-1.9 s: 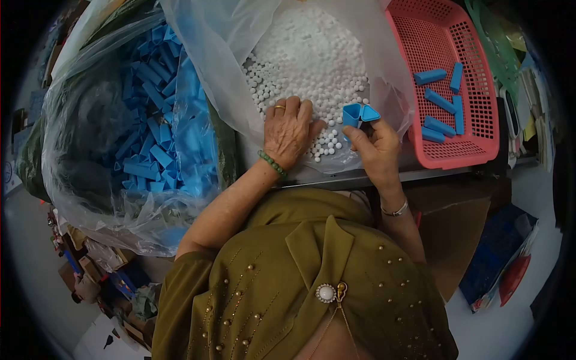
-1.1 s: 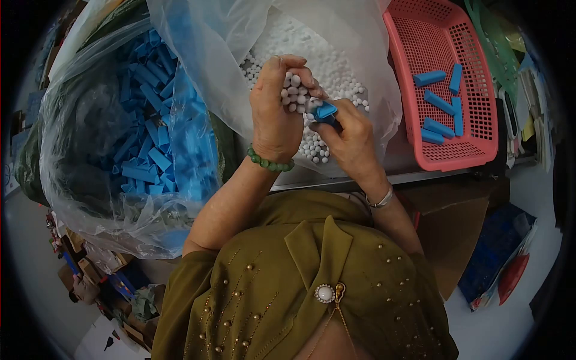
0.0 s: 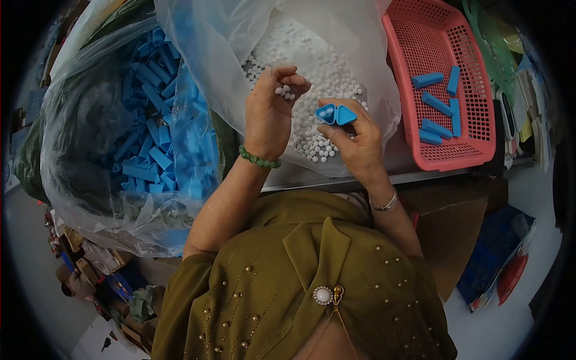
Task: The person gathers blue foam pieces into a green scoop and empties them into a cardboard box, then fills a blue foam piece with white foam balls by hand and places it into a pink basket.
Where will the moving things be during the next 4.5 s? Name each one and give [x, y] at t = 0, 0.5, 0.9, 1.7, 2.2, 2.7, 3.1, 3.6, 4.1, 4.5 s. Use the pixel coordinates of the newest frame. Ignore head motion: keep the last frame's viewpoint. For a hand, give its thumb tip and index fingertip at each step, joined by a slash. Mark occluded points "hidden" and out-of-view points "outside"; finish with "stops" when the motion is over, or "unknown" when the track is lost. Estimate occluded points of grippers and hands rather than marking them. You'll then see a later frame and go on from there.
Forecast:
blue triangular tube with lid: [331, 115] [319, 124] [324, 134] [441, 119] stops
blue triangular tube with lid: hidden hidden hidden [171, 103] [291, 128] [351, 122] [342, 121] [318, 113] [322, 112] [334, 117]
handful of small white balls: [284, 92] hidden hidden hidden hidden hidden [295, 109] [288, 88] [287, 83] [293, 91]
left hand: [264, 71]/[291, 69] [309, 141]/[317, 111] [316, 152]/[326, 125] [162, 123]/[167, 109] [271, 151]/[265, 132] [327, 144]/[321, 109] [319, 107]/[305, 104] [262, 60]/[292, 67] [264, 60]/[291, 63] [282, 69]/[302, 71]
right hand: [324, 126]/[323, 103] [315, 137]/[308, 117] [324, 133]/[313, 126] [467, 137]/[458, 116] [295, 146]/[289, 120] [351, 130]/[355, 114] [342, 125]/[345, 115] [318, 127]/[319, 107] [319, 124]/[322, 103] [328, 127]/[327, 104]

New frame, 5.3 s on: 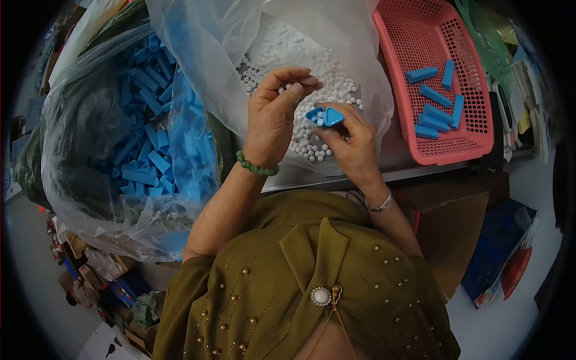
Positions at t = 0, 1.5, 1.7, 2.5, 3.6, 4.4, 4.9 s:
blue triangular tube with lid: [322, 118] [440, 103] stops
blue triangular tube with lid: hidden [163, 134] [136, 124] [361, 110] [317, 112] stops
left hand: [296, 86]/[305, 72] [165, 148]/[156, 133] [140, 152]/[129, 132] [340, 147]/[346, 112] [254, 57]/[286, 59] [263, 57]/[292, 58] [258, 57]/[285, 60]
right hand: [319, 128]/[319, 110] [452, 117]/[447, 95] [372, 135]/[368, 110] [354, 123]/[365, 108] [313, 125]/[319, 113] stops

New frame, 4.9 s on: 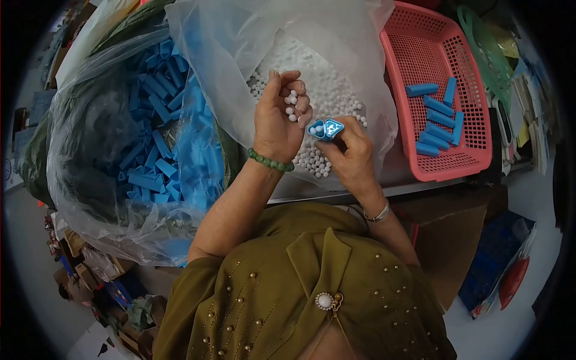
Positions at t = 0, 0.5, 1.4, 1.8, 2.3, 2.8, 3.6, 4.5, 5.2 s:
blue triangular tube with lid: [324, 130] [323, 119] [342, 132] [471, 126] [441, 116] stops
blue triangular tube with lid: hidden hidden hidden [145, 114] [140, 104] [320, 151] [359, 136] [337, 138] [329, 128]
handful of small white balls: [292, 105] hidden hidden hidden hidden hidden hidden [292, 106] [304, 108]
left hand: [270, 74]/[296, 78] [302, 135]/[309, 110] [321, 169]/[329, 138] [152, 114]/[141, 108] [141, 116]/[137, 107] [315, 162]/[311, 156] [312, 150]/[319, 127] [293, 82]/[294, 92] [283, 72]/[305, 72]
right hand: [321, 142]/[324, 129] [310, 135]/[313, 122] [332, 145]/[310, 138] [491, 145]/[485, 125] [340, 161]/[329, 148] [325, 166]/[324, 143] [350, 150]/[348, 135] [336, 148]/[344, 144] [325, 139]/[329, 123]

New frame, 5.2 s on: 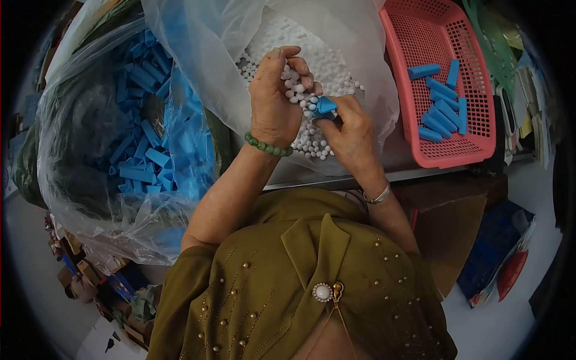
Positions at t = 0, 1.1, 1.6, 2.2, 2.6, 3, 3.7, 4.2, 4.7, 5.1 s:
blue triangular tube with lid: [325, 110] [326, 112] [333, 127] [459, 106] stops
blue triangular tube with lid: hidden hidden hidden [156, 144] [223, 131] [356, 108] [335, 114] [315, 110] [319, 111] [328, 114]
handful of small white balls: [297, 89] hidden hidden hidden hidden hidden [288, 96] [282, 88] [282, 82] hidden
left hand: [273, 50]/[297, 50] [318, 129]/[325, 99] [326, 144]/[337, 121] [150, 165]/[158, 150] [208, 166]/[199, 139] [319, 117]/[301, 80] [288, 69]/[291, 86] [254, 55]/[286, 59] [259, 57]/[287, 56] [323, 133]/[330, 104]
right hand: [321, 122]/[325, 105] [323, 126]/[323, 105] [339, 121]/[322, 114] [493, 126]/[484, 103] [303, 163]/[297, 129] [347, 131]/[355, 114] [336, 130]/[343, 113] [317, 125]/[320, 107] [318, 124]/[321, 106] [325, 124]/[329, 104]

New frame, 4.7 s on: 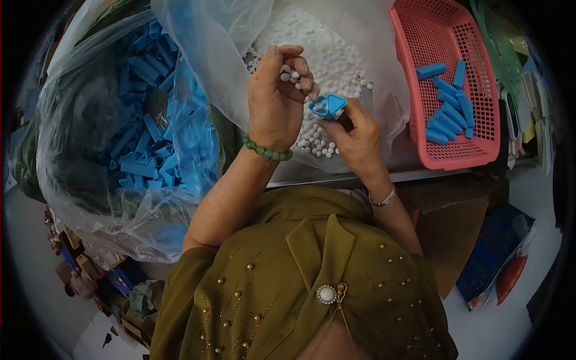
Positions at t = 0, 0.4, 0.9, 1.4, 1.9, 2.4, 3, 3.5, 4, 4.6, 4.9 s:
blue triangular tube with lid: [326, 109] [334, 112] [338, 126] [482, 118] [452, 102] stops
blue triangular tube with lid: hidden hidden hidden hidden [146, 152] [328, 118] [342, 110] [323, 112] [327, 107] [329, 108] [339, 111]
handful of small white balls: [291, 77] hidden hidden hidden hidden hidden [278, 86] [284, 80] [302, 82] [302, 69] [303, 75]
left hand: [269, 51]/[297, 51] [332, 132]/[340, 101] [336, 150]/[347, 120] [151, 130]/[149, 114] [116, 145]/[120, 140] [298, 81]/[295, 58] [305, 86]/[290, 82] [262, 47]/[285, 56] [284, 45]/[306, 47] [289, 46]/[314, 50] [296, 48]/[314, 48]
right hand: [325, 122]/[329, 104] [333, 122]/[338, 102] [341, 127]/[324, 116] [509, 147]/[492, 114] [343, 157]/[340, 129] [330, 139]/[335, 120] [343, 127]/[350, 109] [329, 127]/[332, 109] [332, 123]/[333, 103] [334, 124]/[336, 104] [334, 124]/[338, 106]

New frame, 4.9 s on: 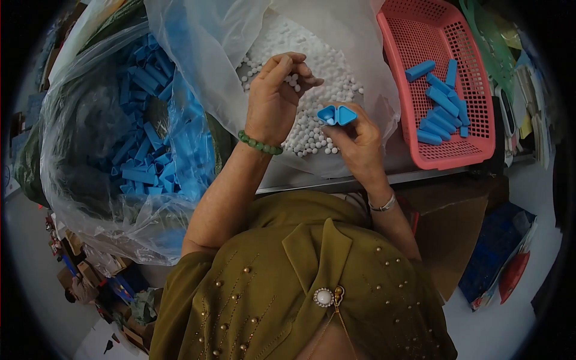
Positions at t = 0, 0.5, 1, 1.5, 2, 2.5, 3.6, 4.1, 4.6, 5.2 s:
blue triangular tube with lid: [333, 116] [322, 112] [329, 116] [323, 122] [349, 130] [444, 93] stops
blue triangular tube with lid: hidden hidden hidden hidden hidden [145, 131] [351, 117] [333, 119] [316, 110] [318, 111]
handful of small white balls: [292, 82] [295, 91] hidden hidden hidden hidden hidden [283, 99] [289, 91] [292, 86]
left hand: [285, 56]/[302, 55] [291, 65]/[301, 56] [299, 77]/[306, 63] [307, 140]/[318, 116] [307, 159]/[308, 125] [150, 144]/[152, 133] [324, 139]/[318, 109] [291, 73]/[288, 87] [277, 56]/[295, 56] [280, 63]/[296, 54]
right hand: [325, 129]/[328, 111] [323, 129]/[326, 108] [323, 129]/[327, 108] [337, 121]/[306, 115] [316, 130]/[292, 121] [474, 118]/[470, 98] [345, 133]/[353, 118] [331, 133]/[338, 118] [321, 124]/[321, 107] [318, 127]/[322, 109]

